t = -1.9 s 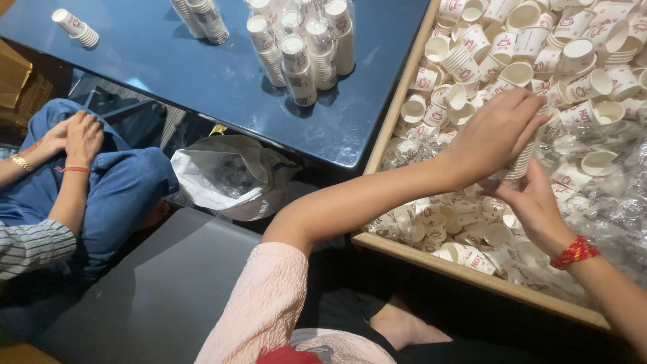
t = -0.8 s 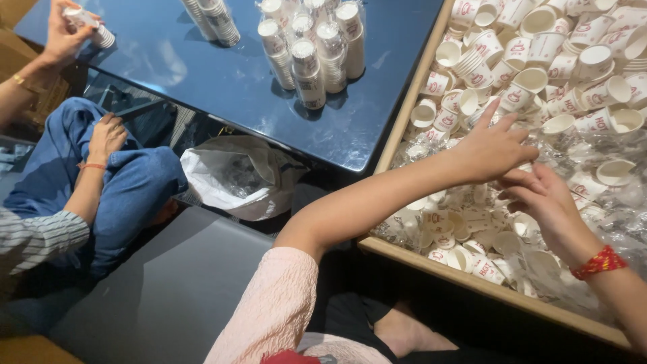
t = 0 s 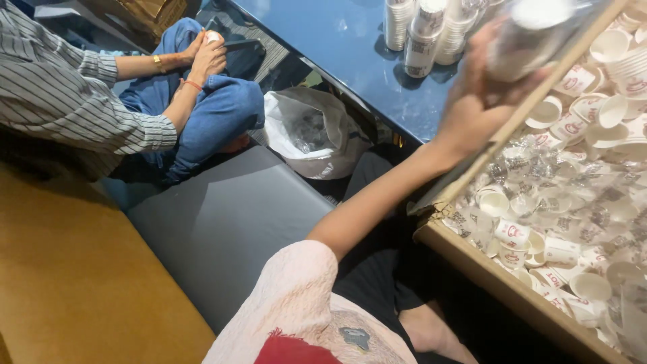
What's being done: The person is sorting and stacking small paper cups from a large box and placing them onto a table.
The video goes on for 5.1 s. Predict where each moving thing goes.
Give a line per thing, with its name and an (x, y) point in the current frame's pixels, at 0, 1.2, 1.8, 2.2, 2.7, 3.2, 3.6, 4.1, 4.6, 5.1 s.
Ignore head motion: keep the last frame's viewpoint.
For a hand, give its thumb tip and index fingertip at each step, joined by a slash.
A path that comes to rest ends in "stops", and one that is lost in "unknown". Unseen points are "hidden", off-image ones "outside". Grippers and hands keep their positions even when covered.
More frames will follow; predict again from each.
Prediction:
plastic-wrapped stack of paper cups: (526, 40) (459, 53) stops
white paper cup with red print: hidden hidden hidden hidden hidden hidden hidden hidden (552, 286) (594, 242)
left hand: (533, 88)/(501, 20) (440, 88)/(382, 38) (451, 74)/(397, 35) outside outside (630, 244)/(641, 232) (550, 277)/(560, 259) (532, 269)/(541, 257) (586, 265)/(596, 256) outside
right hand: (642, 246)/(629, 250) (640, 214)/(623, 215) (621, 215)/(609, 214) (541, 251)/(550, 235) (499, 237)/(496, 217) (484, 265)/(477, 247) (519, 266)/(513, 251) (548, 312)/(546, 290) (559, 308)/(548, 265) (644, 247)/(643, 224)

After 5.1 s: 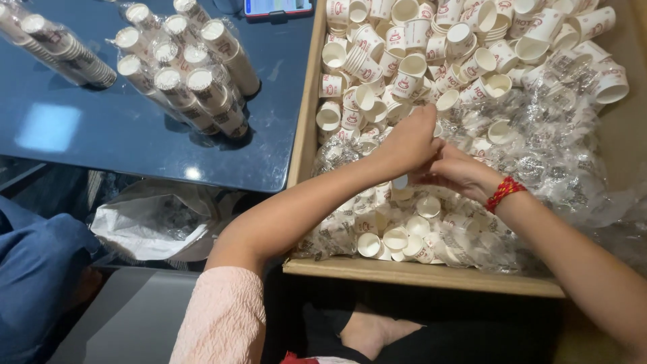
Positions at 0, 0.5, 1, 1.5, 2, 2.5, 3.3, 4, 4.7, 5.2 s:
stack of nested paper cups: hidden hidden (427, 132) (446, 124) (436, 146) (427, 165) (426, 164) (425, 164) (452, 117) (457, 110)
white paper cup with red print: (402, 182) (469, 120) (428, 126) hidden hidden hidden hidden hidden hidden hidden
white paper cup with red print: hidden hidden (402, 191) (402, 191) (407, 209) (430, 165) hidden hidden hidden hidden
left hand: (436, 139)/(433, 115) (448, 130)/(431, 123) (419, 112)/(433, 123) (454, 137)/(436, 109) (421, 165)/(406, 139) (426, 183)/(424, 149) (411, 186)/(397, 174) (416, 178)/(407, 169) (448, 134)/(433, 103) (449, 135)/(441, 99)
right hand: (425, 170)/(418, 154) (469, 124)/(475, 107) (420, 140)/(434, 113) (462, 124)/(464, 105) (407, 205)/(413, 197) (419, 169)/(413, 151) (404, 232)/(405, 234) (428, 168)/(423, 154) (461, 134)/(468, 104) (456, 122)/(471, 96)

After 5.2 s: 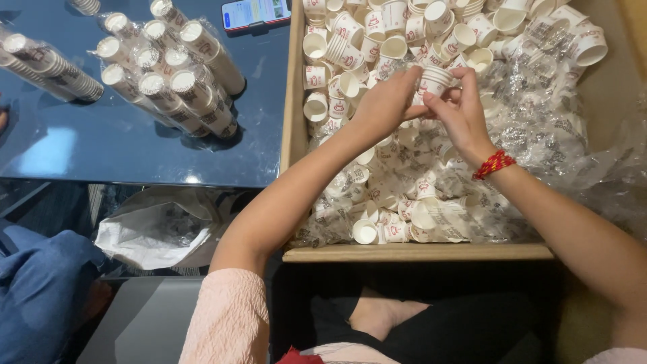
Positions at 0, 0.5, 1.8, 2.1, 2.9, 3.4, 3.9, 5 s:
stack of nested paper cups: (433, 84) (406, 119) hidden (405, 128) (402, 127) (365, 172) (338, 213) (343, 218)
white paper cup with red print: hidden hidden hidden hidden hidden hidden (371, 164) (364, 141)
left hand: (427, 109)/(416, 73) (403, 138)/(397, 109) (394, 152)/(390, 125) (404, 151)/(399, 116) (411, 145)/(406, 103) (374, 193)/(366, 140) (354, 228)/(334, 199) (358, 236)/(345, 185)
right hand: (432, 95)/(445, 68) (411, 113)/(405, 114) (427, 109)/(420, 119) (420, 114)/(414, 126) (408, 124)/(404, 135) (378, 156)/(357, 157) (387, 184)/(383, 169) (379, 150)/(375, 147)

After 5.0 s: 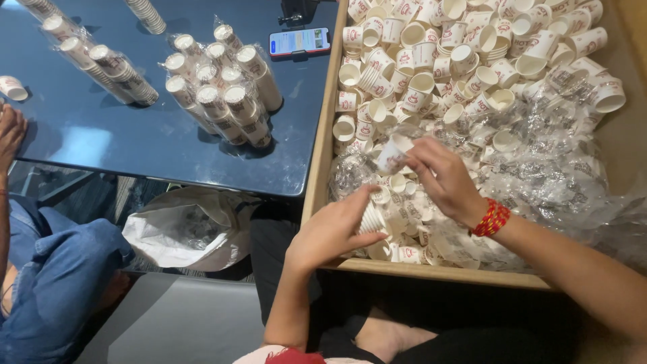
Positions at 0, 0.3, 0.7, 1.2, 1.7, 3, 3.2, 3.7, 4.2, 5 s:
stack of nested paper cups: (371, 219) (367, 206) (365, 211) (373, 220) (376, 225) (455, 222) (408, 182) (368, 210) (369, 214) (362, 211)
white paper cup with red print: (394, 153) (373, 194) hidden hidden hidden hidden hidden hidden hidden hidden
crumpled clear plastic wrap: hidden hidden hidden hidden hidden (443, 137) (439, 136) (427, 134) (415, 134) (415, 134)
left hand: (385, 237)/(375, 190) (379, 221)/(368, 165) (380, 224)/(373, 175) (382, 235)/(372, 207) (381, 240)/(377, 206) (467, 243)/(498, 193) (435, 199)/(439, 163) (386, 216)/(378, 185) (381, 225)/(369, 197) (374, 225)/(363, 179)
right hand: (408, 160)/(403, 159) (384, 193)/(382, 188) (378, 222)/(386, 211) (413, 225)/(426, 211) (385, 214)/(366, 179) (388, 162)/(382, 157) (394, 187)/(388, 171) (422, 185)/(426, 162) (393, 203)/(388, 194) (389, 177)/(387, 176)

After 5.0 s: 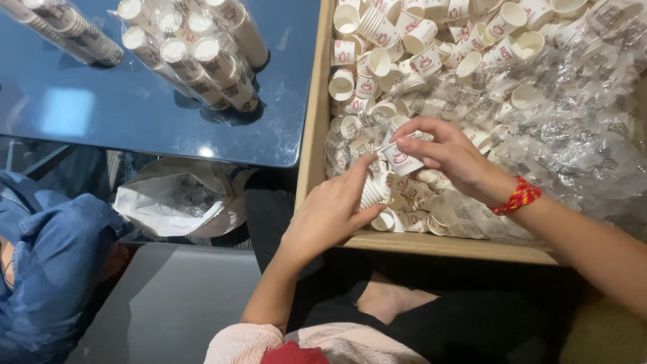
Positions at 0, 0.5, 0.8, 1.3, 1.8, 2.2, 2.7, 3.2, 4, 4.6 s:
stack of nested paper cups: (372, 190) (365, 184) (367, 181) (367, 179) (379, 187) (385, 188) (386, 184) (389, 187) (390, 184) (383, 182)
white paper cup with red print: (403, 156) (379, 151) (401, 124) (374, 167) hidden hidden hidden hidden hidden hidden
white paper cup with red print: hidden hidden hidden hidden hidden hidden hidden hidden (414, 151) (393, 153)
crumpled clear plastic wrap: (445, 103) (445, 103) (445, 103) (445, 103) (445, 103) (445, 103) (445, 103) (435, 137) (495, 92) (464, 103)
left hand: (385, 206)/(373, 154) (383, 191)/(361, 129) (386, 190)/(368, 153) (385, 189)/(361, 129) (391, 200)/(373, 162) (391, 205)/(381, 167) (391, 201)/(387, 147) (392, 204)/(392, 162) (394, 202)/(394, 158) (389, 200)/(381, 159)
right hand: (403, 148)/(401, 146) (377, 178)/(378, 170) (407, 139)/(394, 135) (386, 172)/(366, 146) (396, 154)/(388, 149) (425, 156)/(419, 155) (394, 171)/(395, 172) (406, 187)/(399, 165) (482, 126)/(484, 123) (400, 142)/(411, 157)

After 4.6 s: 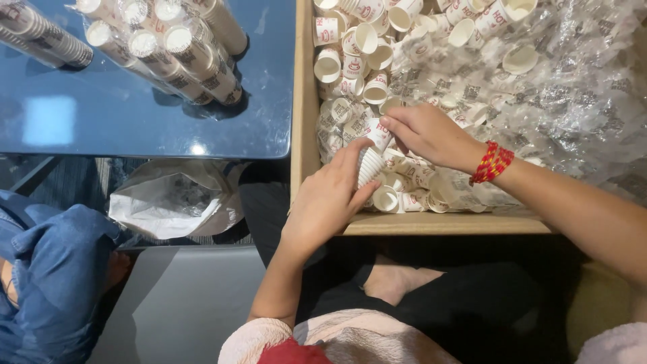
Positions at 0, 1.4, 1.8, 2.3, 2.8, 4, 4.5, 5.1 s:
stack of nested paper cups: (369, 165) (372, 169) (371, 169) (368, 170) (358, 159) (367, 160) (367, 161) (369, 150)
white paper cup with red print: hidden hidden hidden (395, 104) (363, 135) hidden hidden hidden
left hand: (377, 183)/(365, 141) (374, 189)/(365, 144) (370, 191)/(377, 149) (372, 190)/(374, 148) (366, 176)/(346, 130) (371, 187)/(371, 134) (372, 186)/(371, 134) (369, 183)/(367, 132)
right hand: (385, 121)/(397, 136) (418, 160)/(383, 144) (413, 146)/(392, 129) (393, 117)/(405, 86) (378, 153)/(353, 122) (394, 166)/(376, 142) (398, 161)/(392, 148) (382, 132)/(375, 133)

